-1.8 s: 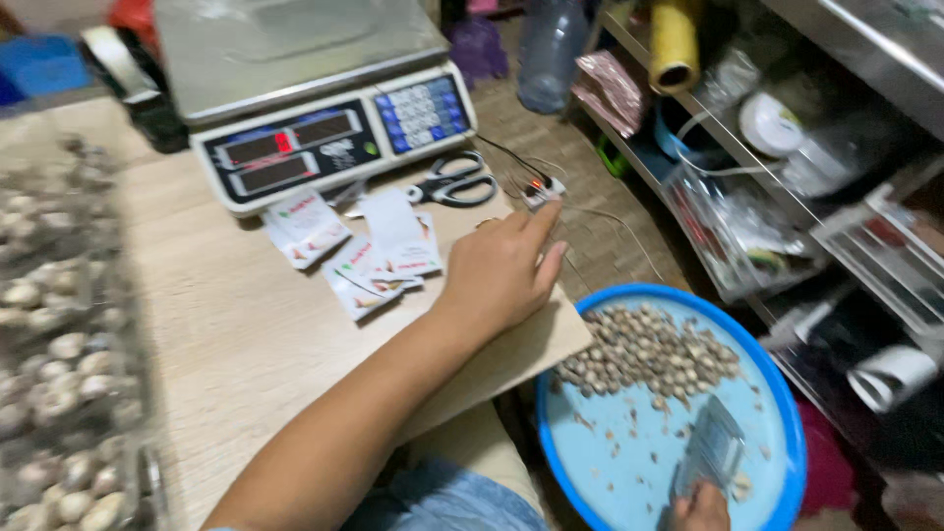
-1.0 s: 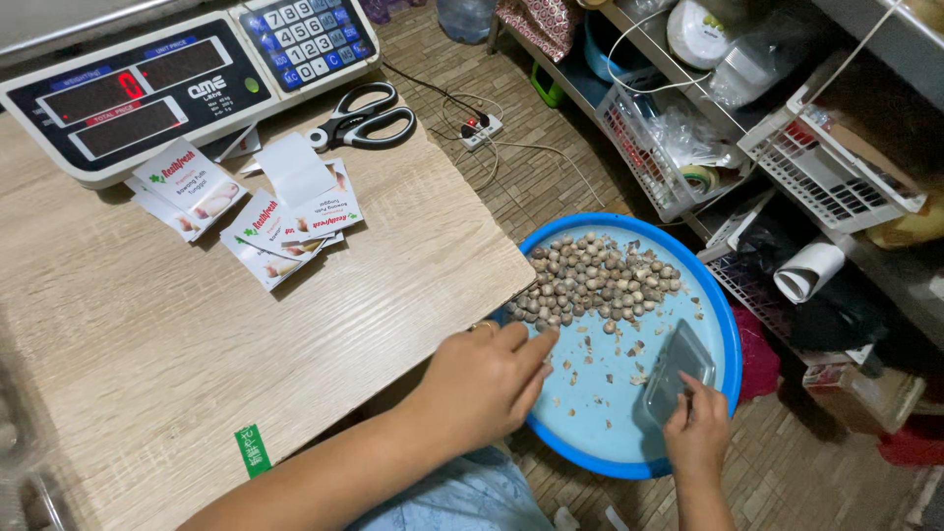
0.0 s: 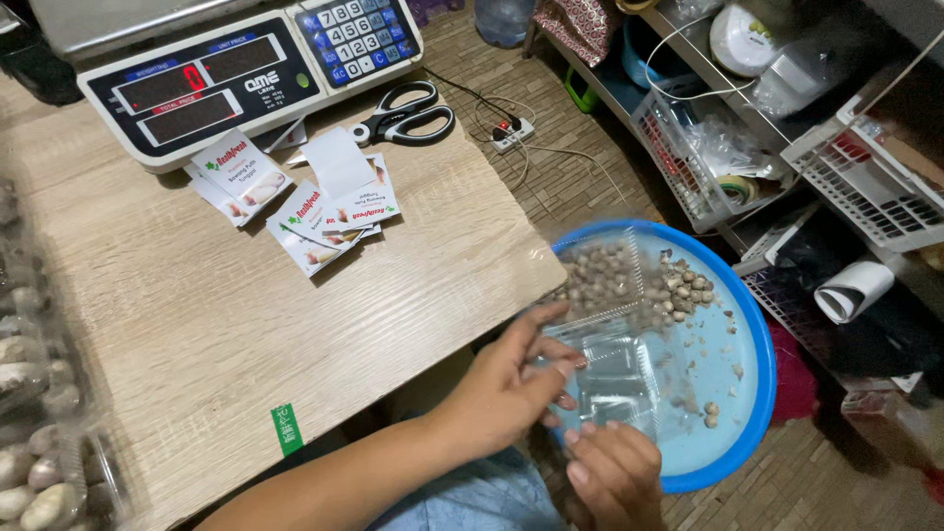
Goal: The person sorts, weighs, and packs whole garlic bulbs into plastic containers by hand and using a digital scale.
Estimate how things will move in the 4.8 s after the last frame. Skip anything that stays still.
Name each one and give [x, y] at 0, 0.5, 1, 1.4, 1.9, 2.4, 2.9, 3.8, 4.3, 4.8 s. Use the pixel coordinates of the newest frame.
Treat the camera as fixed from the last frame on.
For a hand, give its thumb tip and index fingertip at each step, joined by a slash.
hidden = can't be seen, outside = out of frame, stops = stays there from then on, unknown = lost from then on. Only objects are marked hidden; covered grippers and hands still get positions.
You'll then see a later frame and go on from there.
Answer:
clear plastic clamshell container: [597, 336] [285, 359] [289, 349] [301, 355] [299, 349] [301, 346] [302, 344] [270, 335] [280, 356] [274, 352]
stack of clear clamshell containers: [617, 391] [630, 402] [670, 373] stops
round blue tray of garlic: [649, 354] [649, 354] [632, 351] [632, 335] stops
handful of garlic bulbs: hidden hidden hidden hidden hidden [570, 357] [593, 345] [270, 405] [292, 373] [292, 373]
left hand: [566, 368]/[564, 310] [255, 387]/[231, 352] [233, 378]/[181, 334] [243, 377]/[186, 331] [242, 373]/[180, 329] [239, 372]/[182, 331] [244, 375]/[189, 330] [223, 396]/[181, 343] [218, 386]/[171, 343] [209, 380]/[169, 341]
right hand: [574, 480]/[587, 471] [590, 402]/[601, 384] [515, 381]/[525, 353] [568, 448]/[562, 411] [582, 412]/[596, 388] [555, 358]/[563, 333] [584, 337]/[594, 332] [235, 410]/[240, 390] [644, 351]/[647, 344] [596, 412]/[600, 391]

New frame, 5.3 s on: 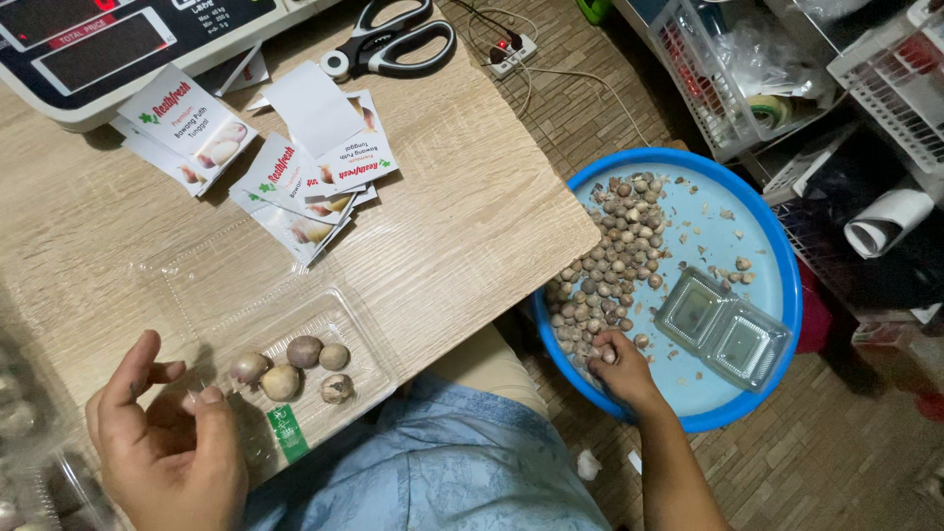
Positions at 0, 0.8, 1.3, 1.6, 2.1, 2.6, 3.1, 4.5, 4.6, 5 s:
handful of garlic bulbs: [606, 354] [625, 356] [616, 291] [294, 396] stops
handful of garlic bulbs: hidden hidden hidden hidden hidden hidden [623, 370] [612, 367] [607, 364] [640, 350]
left hand: [197, 388]/[146, 339] [200, 384]/[150, 339] [198, 399]/[161, 341] [189, 404]/[155, 344] [199, 400]/[155, 348] [199, 401]/[134, 347] [208, 397]/[140, 346] [218, 392]/[141, 340] stops
right hand: [594, 361]/[596, 345] [605, 347]/[621, 350] [598, 314]/[613, 291] [279, 416]/[273, 394] [618, 251]/[630, 247] [605, 373]/[605, 359] [613, 367]/[622, 356] [605, 371]/[605, 356] [590, 364]/[599, 354] [627, 342]/[629, 337]

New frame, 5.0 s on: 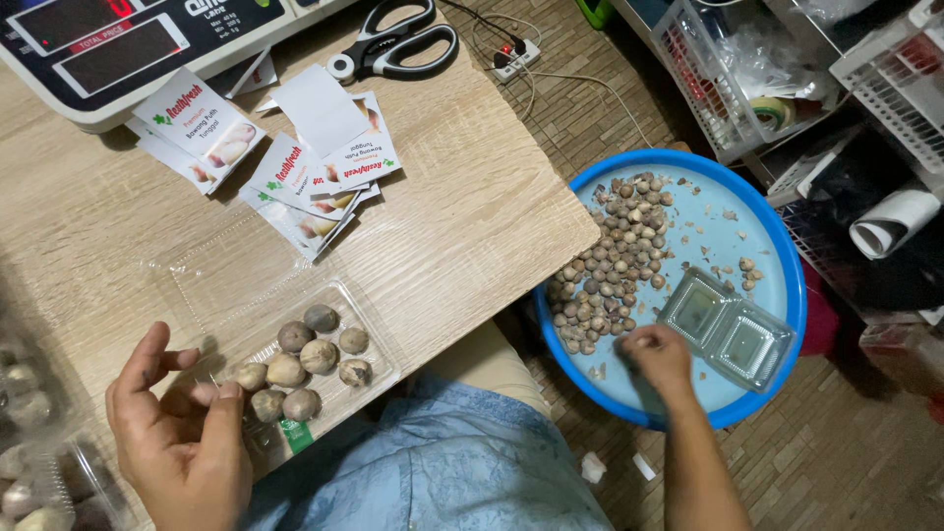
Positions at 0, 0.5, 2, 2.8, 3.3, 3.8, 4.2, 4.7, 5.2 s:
clear plastic clamshell container: [274, 333] [274, 335] [270, 337] [261, 340] [180, 364] [147, 390] [139, 392] [147, 386] [140, 392]
handful of garlic bulbs: [642, 348] [652, 350] [646, 340] [589, 313] [654, 303] [325, 362] [247, 408] [298, 398] [298, 398]
left hand: [225, 382]/[157, 331] [224, 386]/[151, 338] [227, 383]/[155, 336] [224, 388]/[153, 337] [226, 397]/[163, 340] [369, 440]/[201, 340] [350, 439]/[215, 341] [298, 418]/[280, 343] [291, 420]/[275, 346]
right hand: [629, 341]/[631, 335] [638, 341]/[643, 333] [635, 331]/[639, 324] [588, 330]/[570, 301] [648, 288]/[661, 284] [349, 373]/[328, 335] [258, 391]/[221, 363] [357, 402]/[346, 390] [360, 370]/[344, 351]

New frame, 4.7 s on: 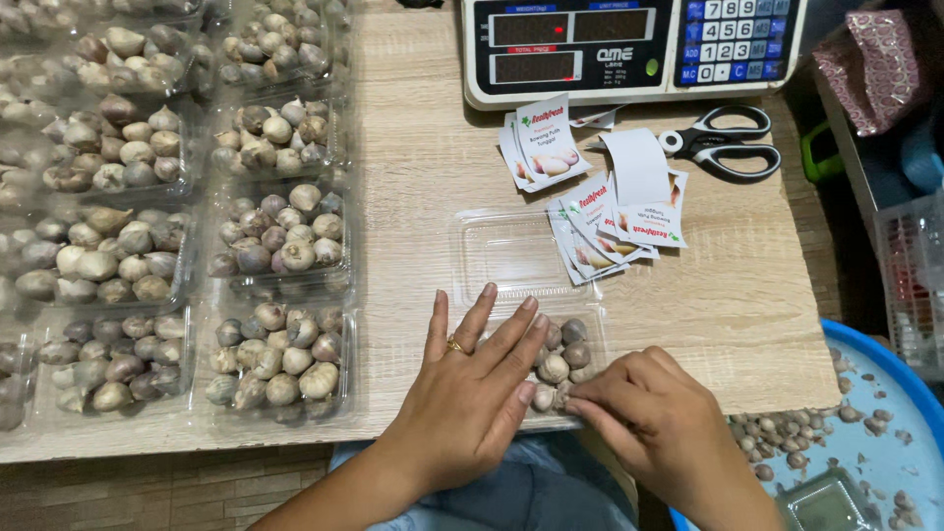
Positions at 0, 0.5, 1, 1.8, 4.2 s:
clear plastic clamshell container: [528, 317] [531, 320] [512, 333] [506, 62] outside
left hand: [535, 394]/[550, 326] [533, 392]/[548, 326] [462, 386]/[436, 310] [442, 90]/[414, 35] [742, 256]/[753, 221]
right hand: [575, 408]/[570, 392] [594, 384]/[586, 361] [577, 369]/[576, 322] [589, 91]/[587, 58] [687, 467]/[700, 455]

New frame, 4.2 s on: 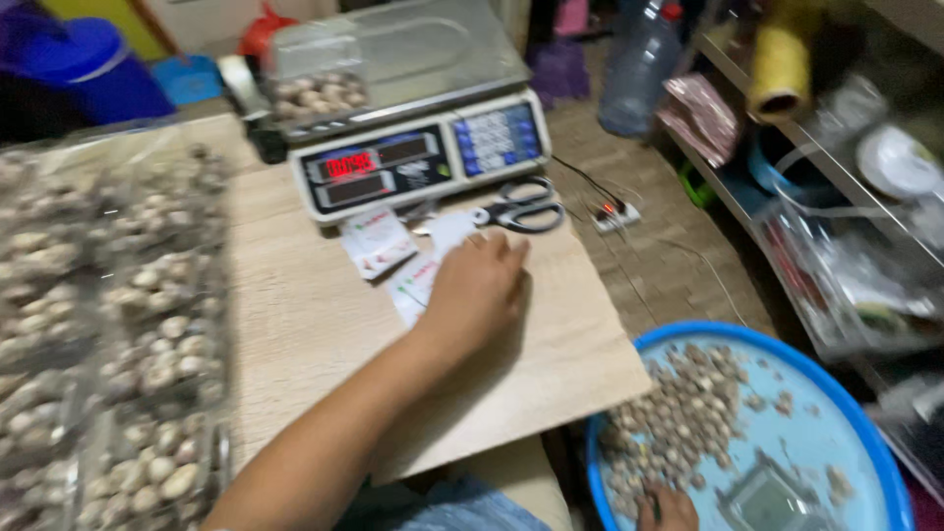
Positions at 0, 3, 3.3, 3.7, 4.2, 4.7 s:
stack of clear clamshell containers: [774, 504] hidden hidden hidden [792, 506] [808, 514]
right hand: [634, 483]/[642, 468] [537, 144]/[546, 124] [535, 144]/[547, 123] [538, 205]/[551, 176] outside [716, 470]/[732, 479]

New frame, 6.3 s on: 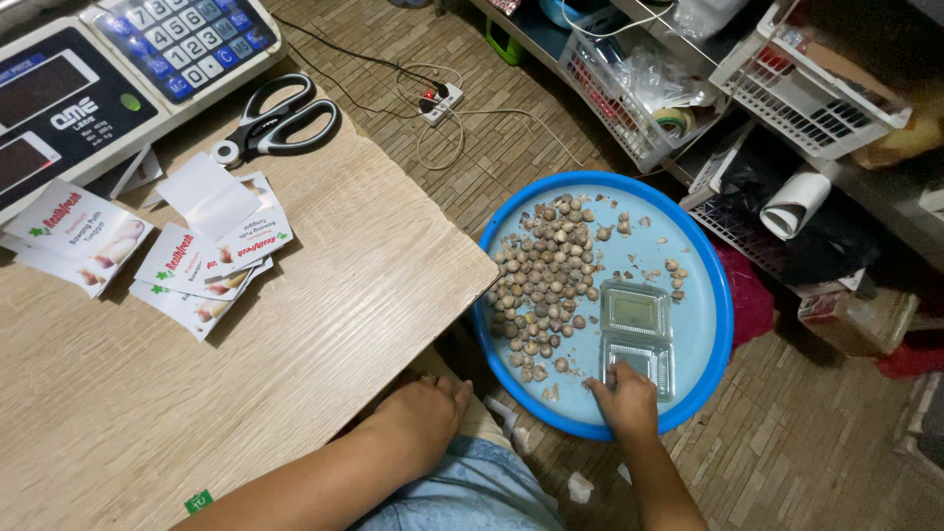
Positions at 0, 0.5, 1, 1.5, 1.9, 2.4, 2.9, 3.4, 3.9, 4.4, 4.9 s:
stack of clear clamshell containers: [636, 339] [635, 341] [638, 339] [641, 341] [642, 344] [643, 362] [638, 341] [630, 341] stops
clear plastic clamshell container: hidden hidden hidden hidden [648, 341] [684, 342] [655, 363] [597, 331] [146, 448] [153, 432] [148, 423]
left hand: [441, 423]/[468, 383] [444, 425]/[468, 383] [440, 426]/[468, 384] [440, 423]/[468, 383] [441, 428]/[476, 384] [537, 414]/[539, 377] [624, 357]/[626, 347] [543, 330]/[544, 288] outside [178, 505]/[98, 474] [160, 512]/[106, 469]
right hand: [587, 381]/[609, 377] [596, 387]/[602, 386] [615, 387]/[618, 391] [621, 370]/[637, 352] [654, 346]/[662, 344] [687, 329]/[698, 338] [598, 403]/[600, 398] [594, 372]/[599, 354] [540, 364]/[540, 346] [529, 368]/[518, 344] [508, 365]/[498, 347]

